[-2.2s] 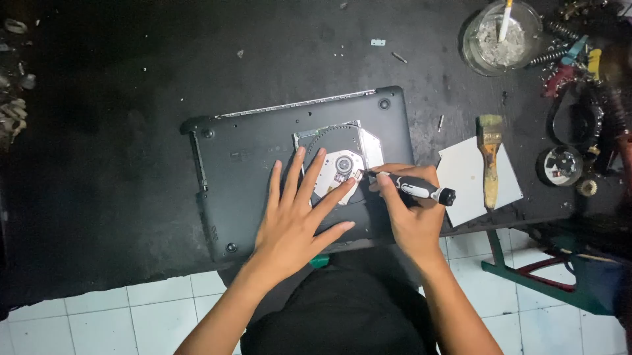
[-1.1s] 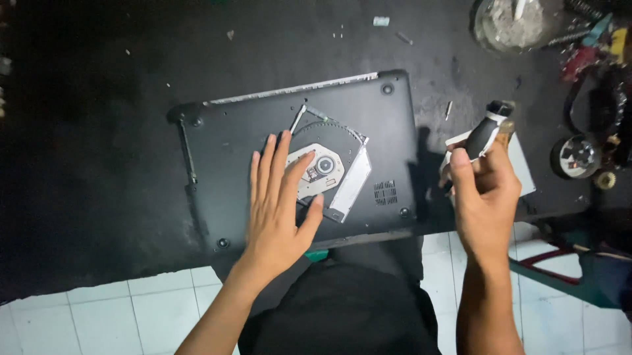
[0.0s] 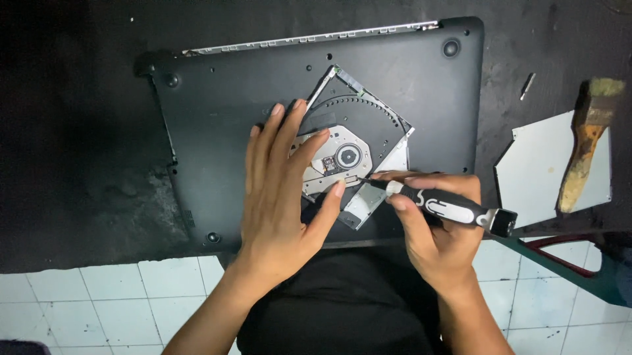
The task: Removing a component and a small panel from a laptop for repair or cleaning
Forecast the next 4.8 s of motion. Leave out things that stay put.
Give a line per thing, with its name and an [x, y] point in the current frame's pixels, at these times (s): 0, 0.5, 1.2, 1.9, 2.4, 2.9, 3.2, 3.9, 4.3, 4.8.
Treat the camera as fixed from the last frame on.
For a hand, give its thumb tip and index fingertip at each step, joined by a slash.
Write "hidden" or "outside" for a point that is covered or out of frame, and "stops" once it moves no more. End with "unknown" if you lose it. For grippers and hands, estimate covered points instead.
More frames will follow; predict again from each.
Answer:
black and white screwdriver: [442, 205] [439, 209] [435, 215] [446, 213] [439, 211] [457, 209] [455, 206] [514, 208] [529, 236] [605, 314]
laptop optical drive: [346, 150] [346, 151] [346, 150] [345, 150] [345, 150] [345, 150] [345, 151] [353, 154] [353, 153] [349, 165]
left hand: [338, 182]/[327, 135] [340, 182]/[327, 136] [339, 183]/[328, 136] [340, 183]/[329, 138] [339, 183]/[328, 138] [333, 180]/[327, 138] [329, 178]/[328, 136] [354, 195]/[336, 152] [351, 197]/[345, 172] [345, 214]/[343, 192]
right hand: [395, 195]/[418, 185] [388, 199]/[414, 189] [386, 201]/[415, 193] [399, 202]/[423, 194] [389, 203]/[414, 190] [411, 201]/[430, 187] [411, 194]/[431, 184] [492, 204]/[486, 180] [516, 211]/[486, 201] [593, 288]/[600, 273]

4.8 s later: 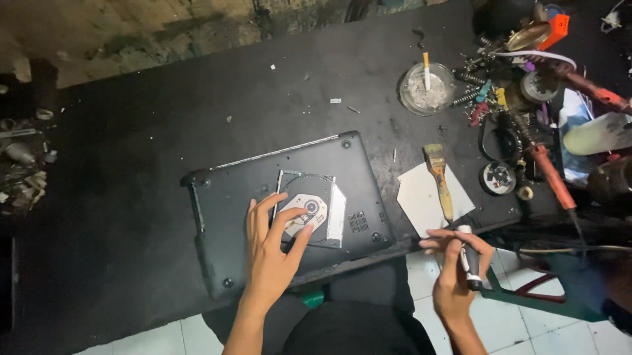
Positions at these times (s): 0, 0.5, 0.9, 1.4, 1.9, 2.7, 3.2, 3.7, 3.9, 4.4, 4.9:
black and white screwdriver: [469, 256] [425, 196] [403, 188] [398, 191] [386, 197] [366, 271] [314, 292] [314, 292] [312, 291] [300, 277] [301, 276]
left hand: [307, 227]/[304, 215] [311, 231]/[311, 213] [310, 231]/[311, 216] [309, 231]/[312, 216] [305, 228]/[308, 214] [325, 287]/[335, 241] [271, 291]/[301, 286] [273, 288]/[284, 284] [295, 292]/[294, 284] [280, 280]/[277, 268] [279, 278]/[277, 267]
right hand: [455, 242]/[460, 235] [422, 196]/[413, 170] [396, 204]/[395, 179] [391, 207]/[388, 182] [404, 213]/[402, 193] [373, 302]/[394, 278] [342, 299]/[338, 290] [340, 307]/[347, 285] [339, 301]/[343, 291] [333, 287]/[343, 257] [336, 291]/[350, 265]

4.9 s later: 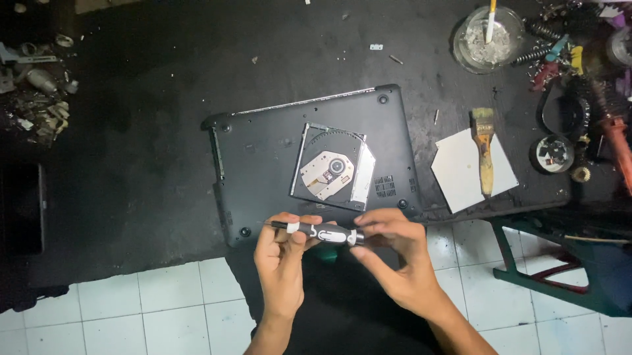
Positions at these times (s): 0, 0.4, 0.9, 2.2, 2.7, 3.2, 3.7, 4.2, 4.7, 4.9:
black and white screwdriver: [322, 233] [320, 230] [313, 231] [329, 258] [340, 242] [357, 240] [399, 236] [408, 142] [398, 149] [404, 149]
left hand: [299, 233]/[298, 221] [298, 232]/[297, 220] [291, 228]/[296, 217] [309, 248]/[300, 267] [295, 240]/[304, 237] [310, 240]/[313, 240] [355, 248]/[349, 256] [278, 163]/[286, 194] [333, 33]/[330, 39] [340, 28]/[322, 43]
right hand: [358, 252]/[378, 228] [357, 255]/[378, 222] [357, 264]/[365, 246] [366, 266]/[380, 251] [370, 245]/[363, 237] [390, 238]/[383, 232] [371, 246]/[376, 216] [391, 154]/[393, 138] [382, 161]/[385, 139] [386, 160]/[390, 138]

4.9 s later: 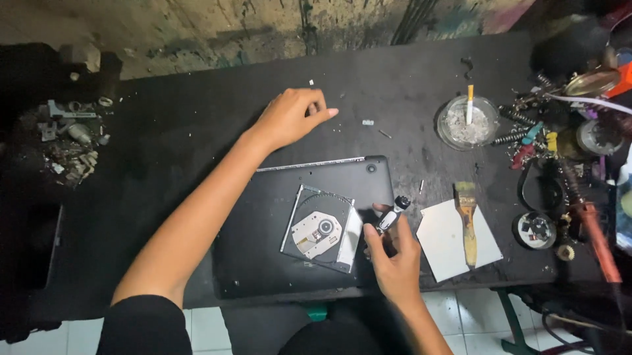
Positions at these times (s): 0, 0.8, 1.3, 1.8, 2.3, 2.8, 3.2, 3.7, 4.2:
black and white screwdriver: [389, 217] [386, 224] [412, 230] [404, 206] [390, 204] stops
laptop optical drive: [322, 228] [322, 229] [327, 224] [316, 212] [326, 226] [328, 229] [327, 228] [323, 227] [321, 225]
wooden-handled paintbrush: [466, 220] [466, 220] [466, 220] [466, 220] [464, 211] [468, 175] stops
left hand: [335, 111]/[319, 121] [312, 213]/[314, 184] [330, 246]/[301, 185] [325, 240]/[280, 188] [317, 238]/[301, 219] [319, 241]/[301, 225] [319, 240]/[303, 221] [316, 232]/[302, 224] [317, 232]/[301, 225]
right hand: [369, 229]/[374, 208] [370, 229]/[375, 210] [393, 234]/[428, 206] [402, 215]/[415, 193] [450, 218]/[486, 226] [469, 180]/[473, 173] [453, 210]/[460, 188] [422, 254]/[431, 253] [432, 250]/[438, 250]

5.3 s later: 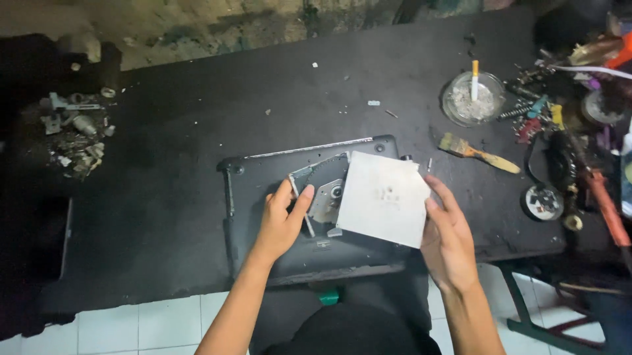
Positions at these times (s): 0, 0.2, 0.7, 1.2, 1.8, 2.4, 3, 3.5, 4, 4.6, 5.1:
laptop optical drive: [324, 194] [327, 190] [323, 199] [330, 203] [334, 205] [341, 208] [342, 243] [341, 251] [333, 235] [354, 207] [368, 233]
thin metal drive cover panel: [385, 199] [391, 196] [334, 204] [322, 208] [328, 210] [341, 213] [355, 241] [350, 250] [339, 238] [353, 207] [360, 232]
left hand: [311, 191]/[297, 207] [302, 182]/[287, 205] [302, 206]/[318, 194] [303, 200]/[318, 197] [311, 205]/[302, 225] [307, 215]/[321, 206] [328, 249]/[321, 243] [323, 258]/[322, 246] [317, 249]/[313, 232] [328, 228]/[326, 219] [348, 254]/[346, 235]
right hand: [428, 203]/[424, 178] [430, 196]/[431, 174] [371, 193]/[370, 172] [362, 195]/[360, 175] [372, 196]/[371, 185] [385, 206]/[375, 198] [393, 247]/[387, 231] [374, 257]/[392, 240] [387, 231]/[382, 227] [394, 208]/[393, 204] [388, 235]/[400, 223]

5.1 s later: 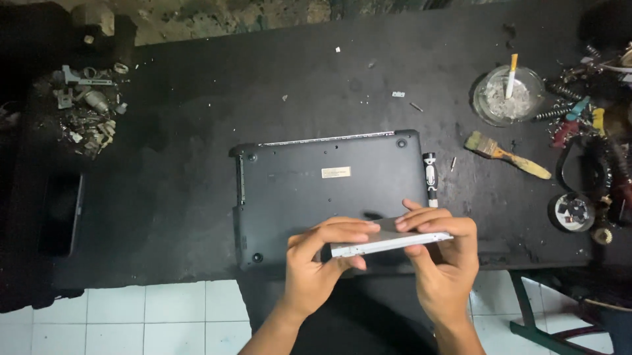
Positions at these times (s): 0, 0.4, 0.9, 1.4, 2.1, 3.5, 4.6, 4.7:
laptop optical drive: [389, 240] [396, 256] [383, 260] [357, 257] [359, 248] [367, 266] stops
thin metal drive cover panel: [391, 247] [398, 263] [372, 278] [358, 290] [359, 298] [367, 308] [368, 304] [370, 310]
left hand: [367, 262]/[365, 240] [374, 269]/[373, 254] [322, 287]/[383, 244] [323, 268]/[383, 255] [309, 267]/[380, 218] [315, 304]/[380, 238] [321, 313]/[382, 237] [321, 315]/[383, 238]
right hand: [411, 243]/[424, 231] [410, 259]/[434, 246] [406, 245]/[422, 232] [351, 283]/[360, 256] [359, 265]/[367, 260] [369, 279]/[372, 274] [371, 277]/[379, 278] [371, 280]/[378, 281]

